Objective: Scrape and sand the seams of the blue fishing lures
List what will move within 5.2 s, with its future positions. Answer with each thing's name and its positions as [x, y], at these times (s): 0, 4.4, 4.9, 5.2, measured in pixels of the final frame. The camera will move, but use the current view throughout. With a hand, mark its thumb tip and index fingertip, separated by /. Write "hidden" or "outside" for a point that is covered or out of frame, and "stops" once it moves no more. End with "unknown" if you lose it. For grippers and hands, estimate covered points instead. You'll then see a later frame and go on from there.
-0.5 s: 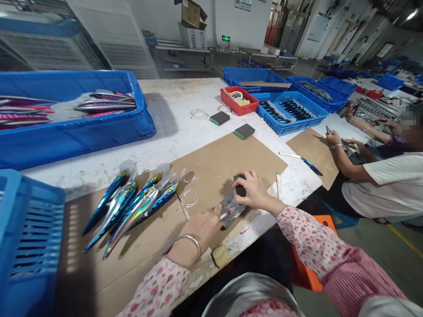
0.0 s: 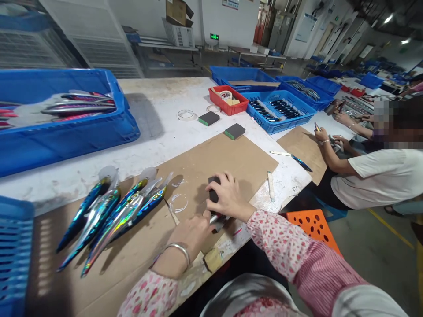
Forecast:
dark sanding sponge: [214, 189] [223, 172] [215, 187] [217, 189]
right hand: [216, 199]/[215, 189] [205, 191]/[213, 176] [202, 198]/[209, 181] [205, 195]/[213, 178]

